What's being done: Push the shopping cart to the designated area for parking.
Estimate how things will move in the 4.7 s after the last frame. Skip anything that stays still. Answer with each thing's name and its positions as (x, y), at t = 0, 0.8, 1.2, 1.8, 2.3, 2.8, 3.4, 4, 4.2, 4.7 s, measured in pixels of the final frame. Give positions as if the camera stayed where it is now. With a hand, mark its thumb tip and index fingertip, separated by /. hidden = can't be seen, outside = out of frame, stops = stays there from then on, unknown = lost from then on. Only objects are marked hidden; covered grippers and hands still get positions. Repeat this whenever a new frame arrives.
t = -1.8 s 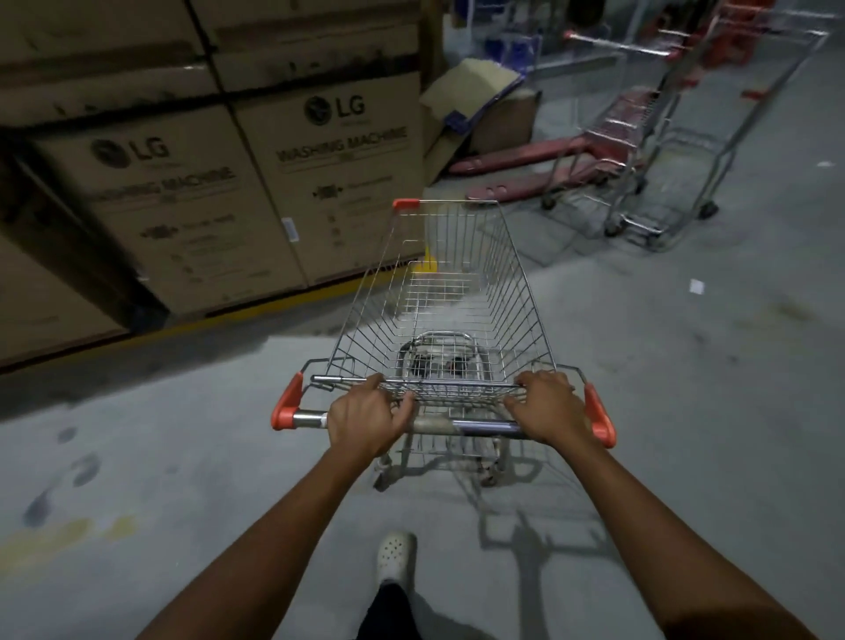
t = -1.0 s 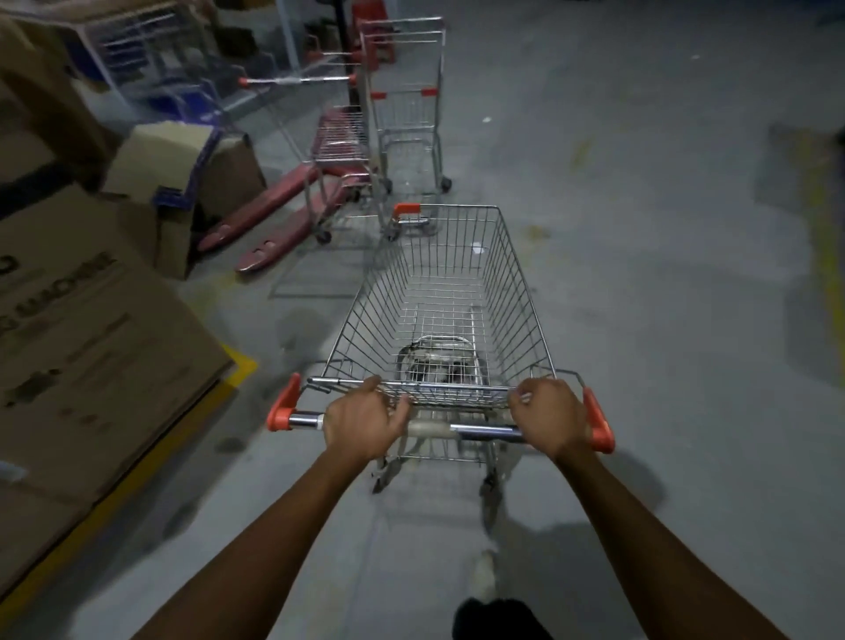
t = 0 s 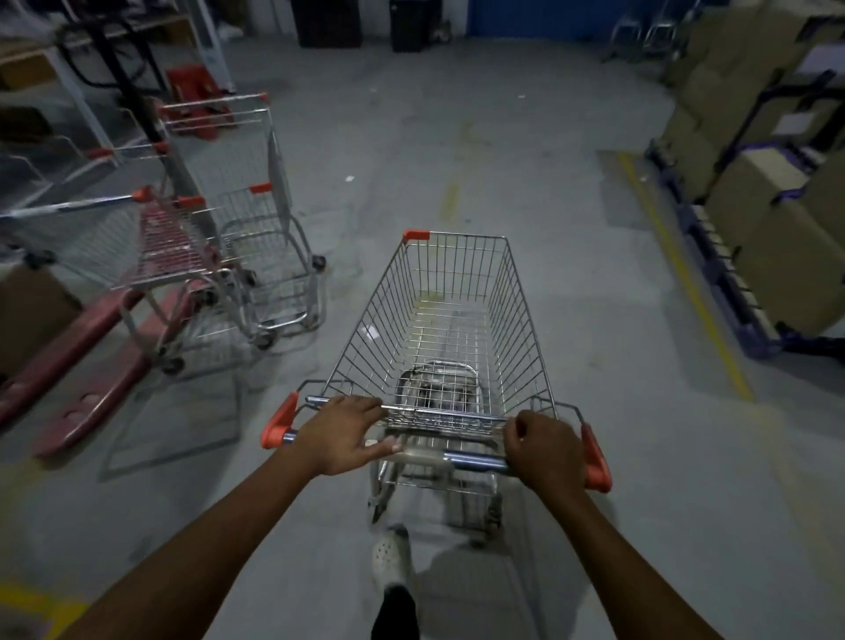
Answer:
wire shopping cart with one red front corner: (446, 346) (481, 195) (508, 153) (518, 109) (523, 82) (536, 59) (535, 45) (537, 33) (539, 28) (539, 20)
left hand: (399, 444)/(388, 412) (455, 243)/(444, 245) (489, 182)/(473, 198) (500, 129)/(484, 138) (505, 102)/(494, 107) (516, 76)/(508, 81) (520, 60)/(512, 62) (521, 47)/(515, 50) (523, 42)/(518, 44) (526, 30)/(520, 34)
right hand: (511, 419)/(515, 443) (504, 234)/(522, 256) (532, 188)/(544, 202) (543, 139)/(548, 148) (552, 106)/(552, 114) (558, 79)/(559, 86) (556, 60)/(557, 67) (554, 44)/(555, 51) (550, 38)/(553, 46) (547, 31)/(551, 38)

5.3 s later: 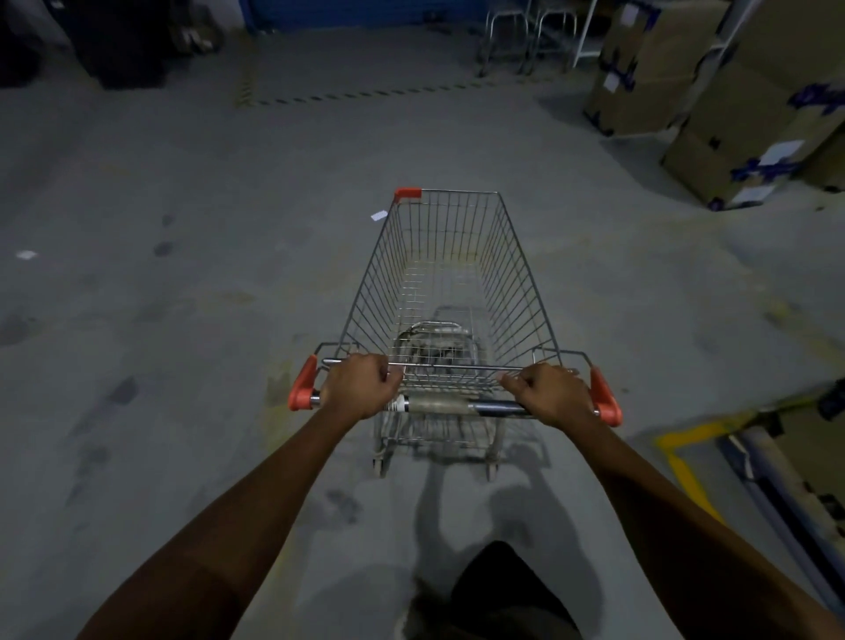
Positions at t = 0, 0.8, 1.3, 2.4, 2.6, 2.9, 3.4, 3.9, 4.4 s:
wire shopping cart with one red front corner: (448, 301) (454, 179) (438, 130) (465, 67) (470, 57) (475, 43) (477, 27) (473, 15) (464, 3)
left hand: (397, 367)/(377, 386) (424, 166)/(411, 178) (429, 94)/(409, 113) (458, 32)/(443, 36) (462, 21)/(448, 27) (467, 1)/(452, 11) outside outside outside
right hand: (499, 371)/(531, 403) (483, 159)/(504, 168) (462, 94)/(481, 109) (477, 20)/(491, 40) (480, 13)/(494, 32) (483, 1)/(496, 11) outside outside outside

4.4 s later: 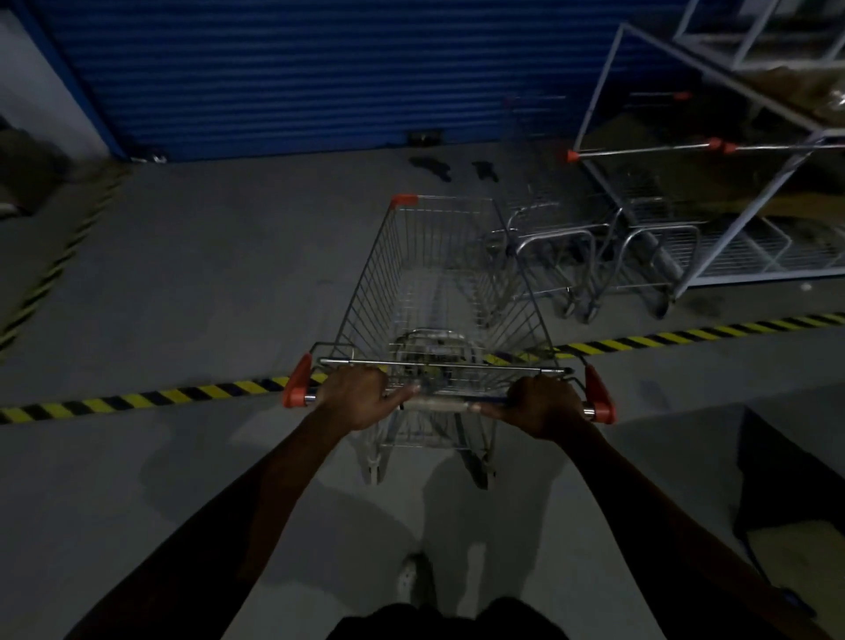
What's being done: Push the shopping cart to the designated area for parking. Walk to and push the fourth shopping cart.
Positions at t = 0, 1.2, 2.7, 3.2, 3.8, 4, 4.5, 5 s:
wire shopping cart with one red front corner: (440, 301) (425, 196) (423, 180) (424, 197) (424, 197) (424, 197) hidden hidden
left hand: (417, 385)/(373, 401) (410, 174)/(383, 192) (405, 142)/(391, 159) (384, 92)/(381, 101) (237, 133)/(236, 149) (160, 174)/(164, 188) outside outside
right hand: (476, 406)/(530, 416) (445, 185)/(476, 201) (448, 142)/(460, 165) (425, 95)/(425, 92) (284, 106)/(270, 116) (210, 133)/(193, 148) outside outside

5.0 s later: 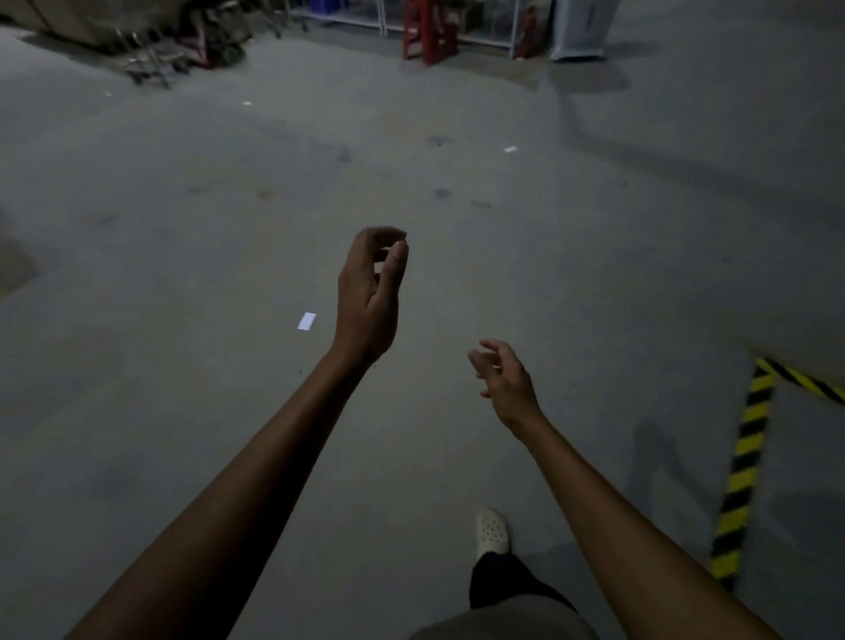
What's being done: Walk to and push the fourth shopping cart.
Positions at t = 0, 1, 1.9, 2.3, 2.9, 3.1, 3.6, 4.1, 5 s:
left hand: (396, 240)/(405, 239) (232, 178)/(233, 192) (178, 63)/(178, 77) (172, 98)/(174, 113) outside outside (113, 20)/(114, 29) outside/(79, 8) outside
right hand: (472, 350)/(477, 343) (249, 76)/(253, 77) (188, 31)/(193, 39) outside (156, 31)/(165, 37) (161, 40)/(169, 45) outside outside outside

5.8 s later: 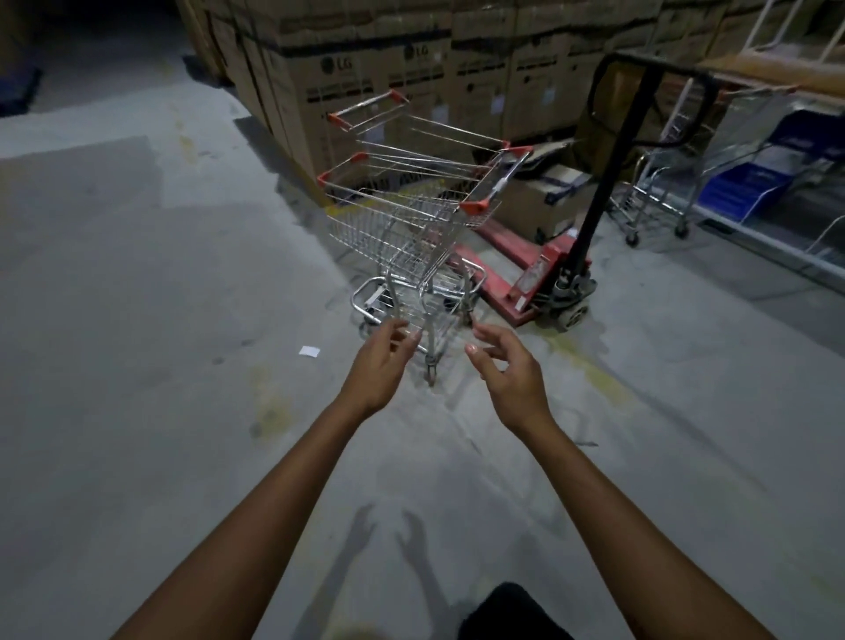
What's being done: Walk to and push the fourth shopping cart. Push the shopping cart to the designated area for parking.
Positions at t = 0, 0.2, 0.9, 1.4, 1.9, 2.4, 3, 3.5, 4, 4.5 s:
wire shopping cart with two red front corners: (416, 231) (416, 231) (416, 231) (408, 231) (402, 244) (386, 242) (367, 255) (339, 264) (293, 285) (239, 313)
left hand: (418, 329)/(413, 325) (444, 245)/(441, 239) (493, 167)/(480, 166) (507, 173)/(494, 174) (510, 190)/(482, 179) (506, 184)/(471, 187) (499, 188)/(462, 195) (468, 200)/(430, 206) (422, 212)/(381, 226) (370, 232)/(328, 249)
right hand: (469, 344)/(474, 326) (472, 307)/(478, 300) (504, 189)/(508, 188) (508, 167)/(506, 158) (502, 162)/(498, 166) (500, 164)/(498, 173) (487, 167)/(485, 177) (457, 182)/(456, 190) (409, 196)/(407, 203) (355, 215)/(344, 214)

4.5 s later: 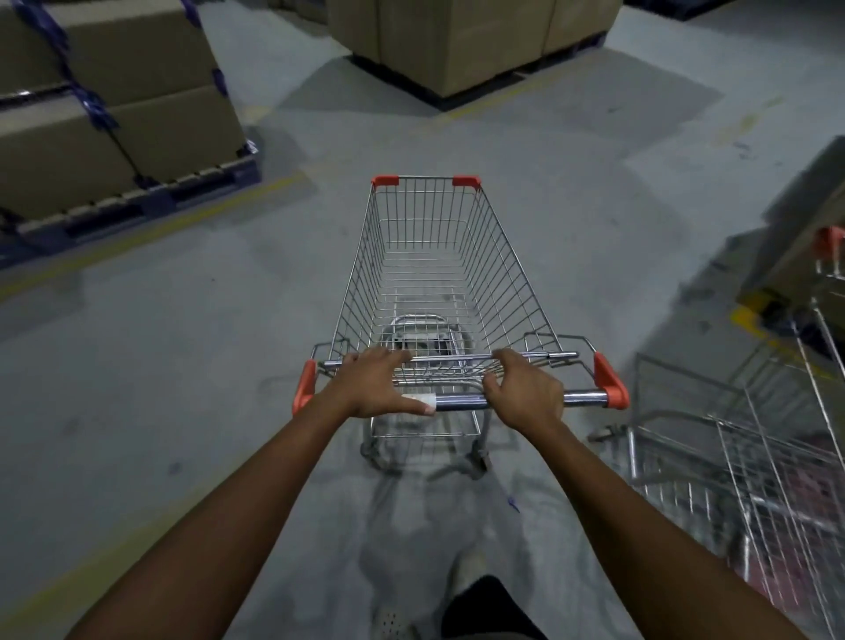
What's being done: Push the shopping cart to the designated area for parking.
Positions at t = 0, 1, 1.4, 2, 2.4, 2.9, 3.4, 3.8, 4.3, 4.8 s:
wire shopping cart with two red front corners: (433, 290) (305, 180) (235, 157) (145, 128) (74, 110) outside outside outside outside outside
left hand: (431, 409)/(412, 353) (338, 245)/(308, 235) (272, 206)/(246, 204) (197, 168)/(169, 174) (139, 147)/(107, 157) (7, 147)/outside outside outside outside outside
right hand: (488, 369)/(498, 350) (365, 221)/(367, 212) (296, 187)/(298, 178) (214, 147)/(213, 144) (151, 129)/(147, 128) (22, 132)/(20, 132) outside outside outside outside

